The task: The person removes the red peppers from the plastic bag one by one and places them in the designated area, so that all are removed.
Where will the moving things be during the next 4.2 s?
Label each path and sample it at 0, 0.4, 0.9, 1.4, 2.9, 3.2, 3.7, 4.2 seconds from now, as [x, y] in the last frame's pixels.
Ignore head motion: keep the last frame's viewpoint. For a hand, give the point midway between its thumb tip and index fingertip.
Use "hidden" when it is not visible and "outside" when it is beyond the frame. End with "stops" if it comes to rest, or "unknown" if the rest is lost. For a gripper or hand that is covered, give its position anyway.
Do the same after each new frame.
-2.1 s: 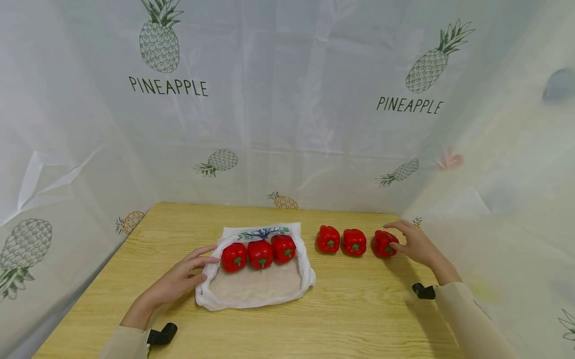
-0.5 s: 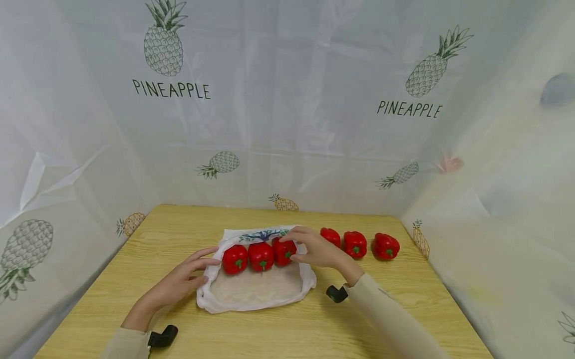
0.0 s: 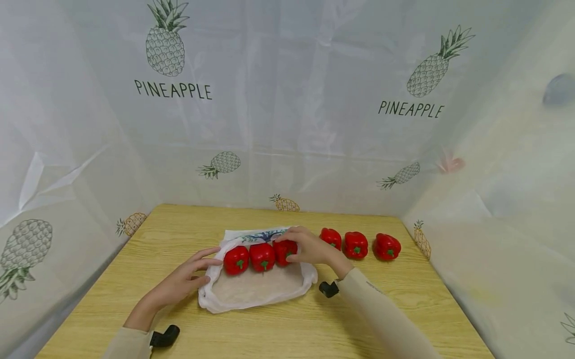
red bell pepper: [285, 252] [286, 254] [286, 258] [287, 260] [313, 251] [324, 251] [338, 260] [339, 267]
right hand: [281, 254] [283, 260] [284, 262] [283, 264] [314, 252] [327, 252] [340, 262] [340, 269]

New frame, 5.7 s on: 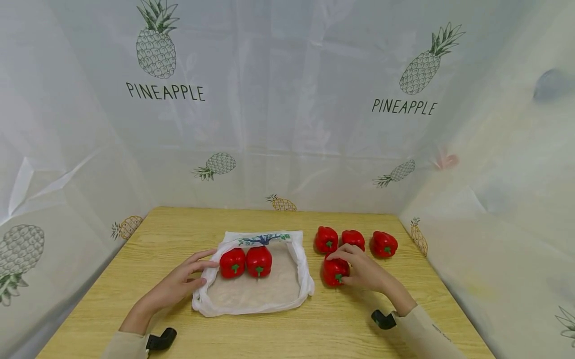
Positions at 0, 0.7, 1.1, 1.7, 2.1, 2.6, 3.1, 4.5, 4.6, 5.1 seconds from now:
right hand: [337, 274] [339, 274] [342, 269] [318, 258] [299, 257] [279, 259] [267, 261] [256, 267] stops

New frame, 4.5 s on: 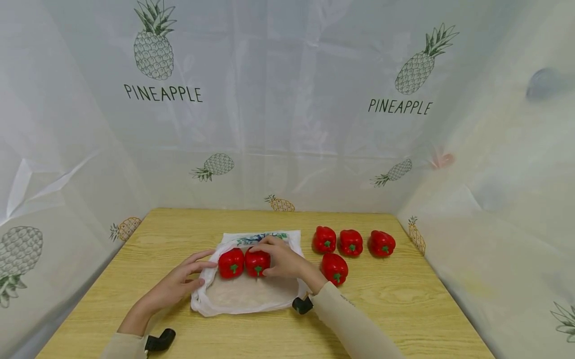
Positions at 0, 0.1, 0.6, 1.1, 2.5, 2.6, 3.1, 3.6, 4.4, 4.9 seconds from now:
red bell pepper: [257, 262] [257, 262] [258, 263] [262, 266] [305, 251] [312, 250] [337, 248] [355, 250] [364, 260] [364, 269]
right hand: [255, 267] [255, 267] [254, 267] [259, 270] [306, 256] [311, 254] [339, 251] [358, 254] [369, 264] [367, 272]

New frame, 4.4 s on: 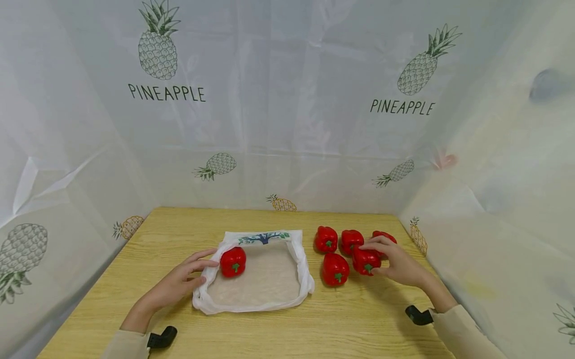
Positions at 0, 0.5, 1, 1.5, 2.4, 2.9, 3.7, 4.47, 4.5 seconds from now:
red bell pepper: [366, 260] [365, 269] [364, 272] stops
right hand: [370, 264] [369, 272] [367, 276] [367, 277] [363, 271] [324, 252] [260, 258] [239, 264] [238, 264]

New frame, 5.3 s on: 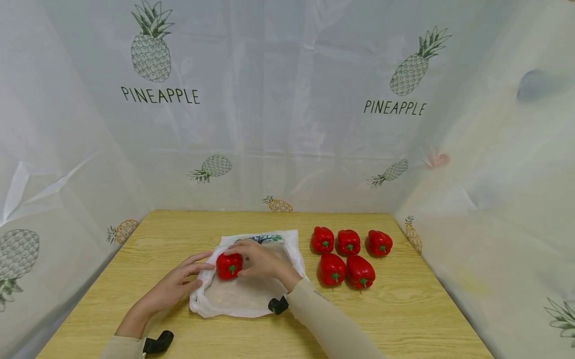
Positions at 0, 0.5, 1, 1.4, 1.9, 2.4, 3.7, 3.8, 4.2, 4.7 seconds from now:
red bell pepper: [229, 265] [228, 266] [229, 267] [232, 268] [235, 269] [250, 264] [344, 242] [349, 242] [365, 247] [379, 250]
right hand: [229, 268] [226, 270] [226, 270] [229, 271] [233, 270] [249, 266] [348, 245] [353, 245] [372, 248] [385, 253]

